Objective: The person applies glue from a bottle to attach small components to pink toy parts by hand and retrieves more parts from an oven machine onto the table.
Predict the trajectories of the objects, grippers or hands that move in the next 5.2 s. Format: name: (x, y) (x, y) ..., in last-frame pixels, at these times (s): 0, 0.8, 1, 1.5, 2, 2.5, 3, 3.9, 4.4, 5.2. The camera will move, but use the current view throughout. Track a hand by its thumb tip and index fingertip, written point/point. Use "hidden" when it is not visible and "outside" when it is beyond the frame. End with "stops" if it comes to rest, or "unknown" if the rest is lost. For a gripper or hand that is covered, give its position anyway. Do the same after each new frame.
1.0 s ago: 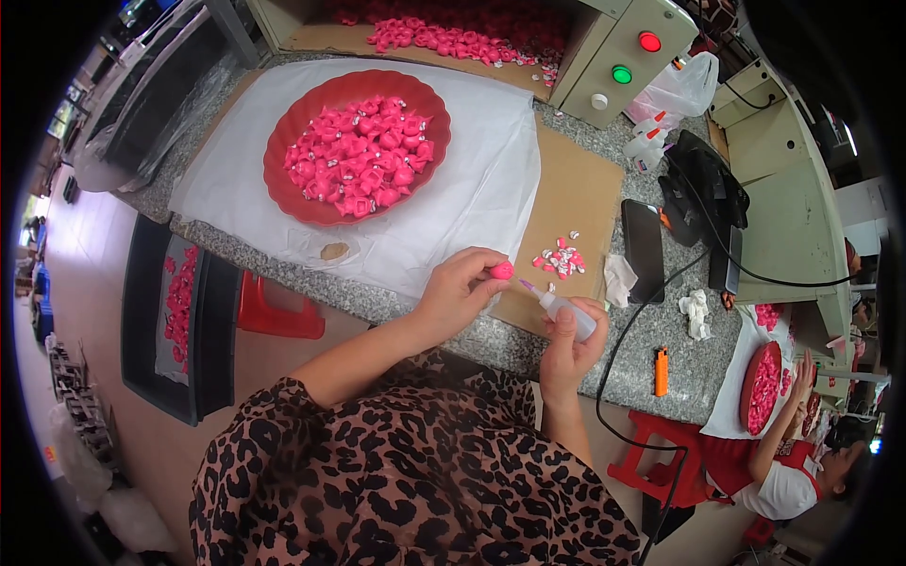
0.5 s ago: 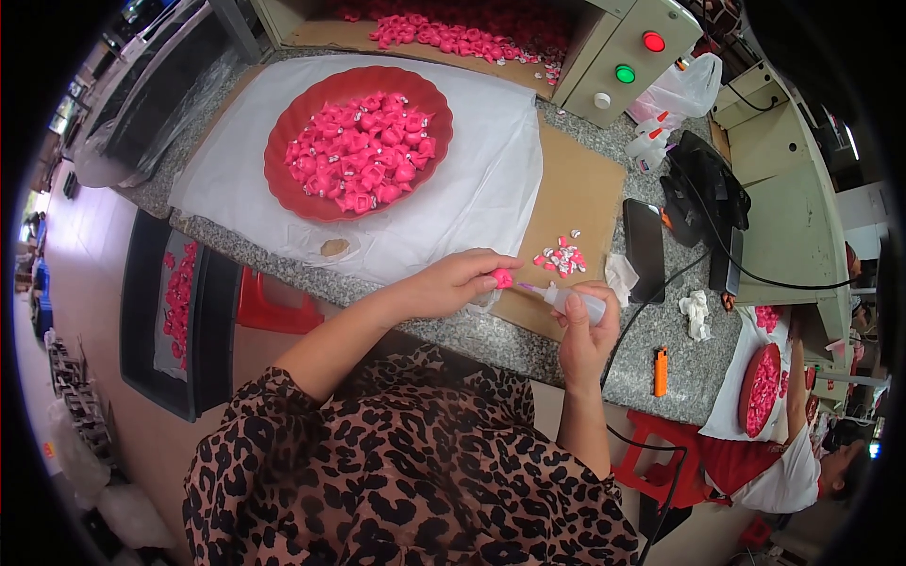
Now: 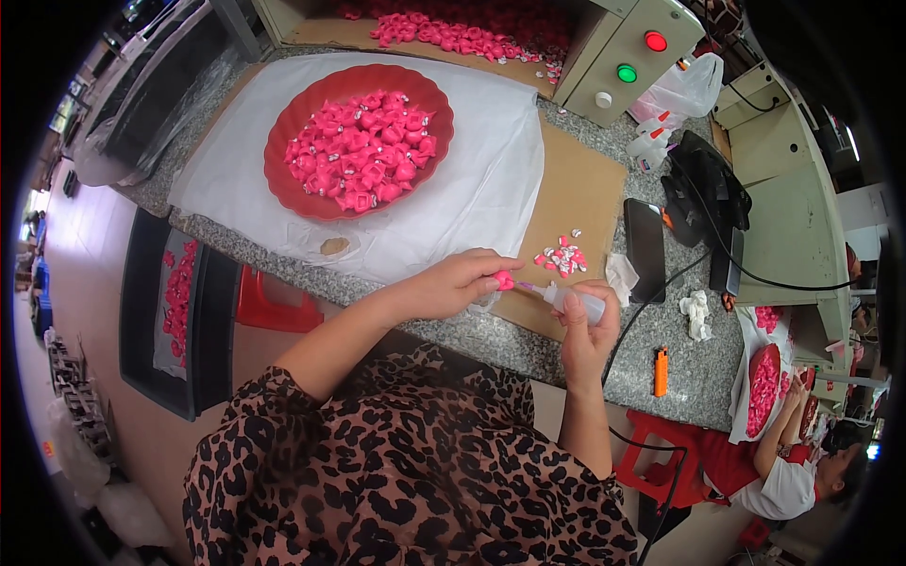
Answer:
translucent glue bottle with pink nozzle: (575, 301) (575, 301) (576, 300) (576, 301) (576, 303) (578, 303) (575, 307) (570, 312) (565, 319) (587, 321)
left hand: (501, 288)/(524, 269) (500, 286)/(523, 268) (502, 287)/(524, 268) (500, 286)/(524, 267) (499, 288)/(523, 269) (502, 289)/(524, 268) (499, 288)/(522, 269) (499, 285)/(515, 266) (499, 288)/(497, 272) (499, 291)/(491, 271)

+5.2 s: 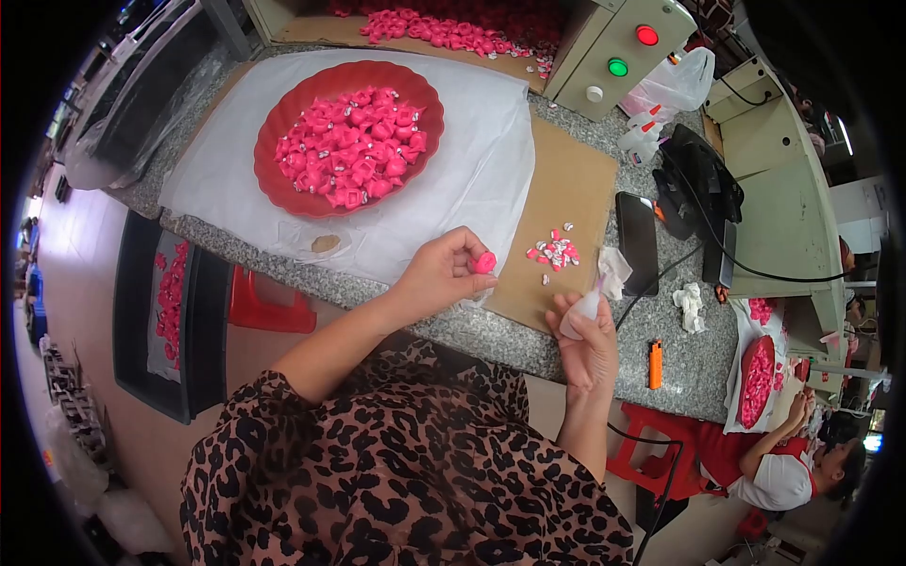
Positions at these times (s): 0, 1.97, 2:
pink toy part: (484, 263) (493, 283) (493, 283)
translucent glue bottle with pink nozzle: (580, 314) (538, 298) (538, 298)
small pink and white toy component: (545, 279) (508, 288) (508, 288)
left hand: (492, 286)/(483, 266) (499, 289)/(503, 278) (499, 289)/(504, 279)
right hand: (580, 313)/(584, 292) (515, 294)/(517, 299) (515, 295)/(517, 299)

